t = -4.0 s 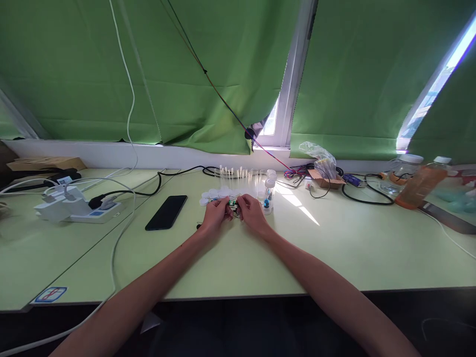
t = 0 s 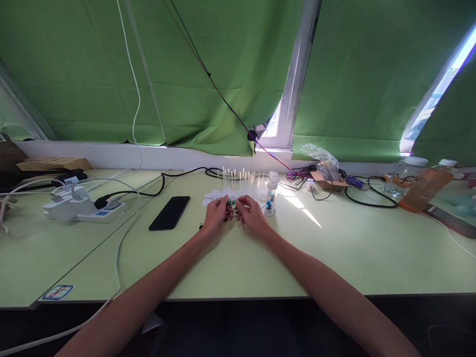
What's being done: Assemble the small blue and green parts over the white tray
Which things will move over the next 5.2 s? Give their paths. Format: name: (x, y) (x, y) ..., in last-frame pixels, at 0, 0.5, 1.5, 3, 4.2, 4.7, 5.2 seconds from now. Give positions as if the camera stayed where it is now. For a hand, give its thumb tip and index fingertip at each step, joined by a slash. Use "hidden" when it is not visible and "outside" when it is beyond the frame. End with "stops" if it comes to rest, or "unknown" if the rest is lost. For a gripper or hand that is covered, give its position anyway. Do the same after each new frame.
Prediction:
right hand: (236, 201)/(237, 205) (237, 199)/(237, 205) (235, 202)/(237, 202) (240, 197)/(240, 215) (240, 197)/(240, 210) (241, 196)/(241, 214) (239, 197)/(240, 207)

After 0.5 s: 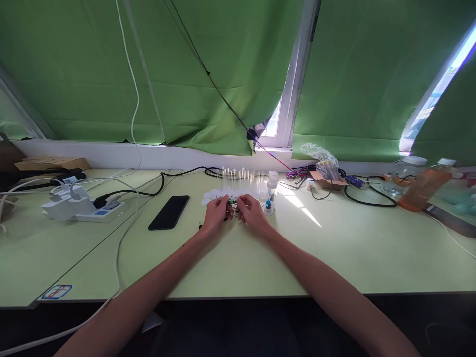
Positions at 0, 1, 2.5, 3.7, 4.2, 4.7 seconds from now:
right hand: (236, 199)/(237, 204) (234, 201)/(236, 202) (240, 196)/(240, 214) (240, 197)/(240, 209) (240, 195)/(241, 213) (239, 196)/(240, 207)

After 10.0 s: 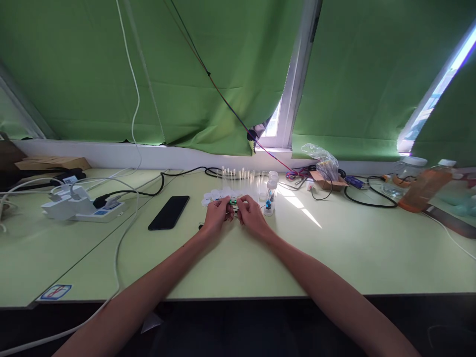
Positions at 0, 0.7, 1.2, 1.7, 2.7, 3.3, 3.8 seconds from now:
right hand: (237, 199)/(239, 207) (241, 195)/(241, 216) (235, 200)/(238, 208) (241, 195)/(241, 218) (240, 196)/(241, 216) (235, 200)/(237, 203) (238, 197)/(241, 212)

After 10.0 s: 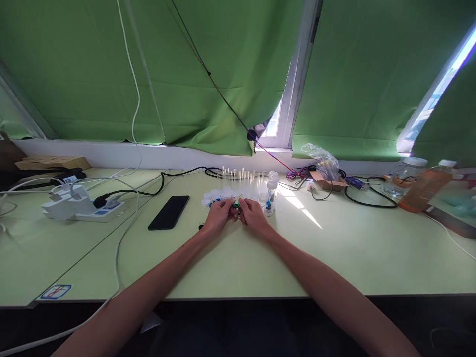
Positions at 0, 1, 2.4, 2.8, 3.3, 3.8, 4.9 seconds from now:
small green part: (236, 206) (237, 206) (237, 213) (236, 218) stops
left hand: (237, 198)/(234, 211) (240, 198)/(237, 204) (241, 215)/(238, 218) (239, 199)/(237, 199) (232, 197)/(225, 207) (233, 195)/(221, 212) (238, 198)/(237, 205)
right hand: (238, 198)/(242, 213) (238, 197)/(241, 207) (247, 194)/(248, 207) (248, 196)/(246, 202) (244, 207)/(244, 211) (243, 218)/(240, 217) (243, 212)/(241, 214)

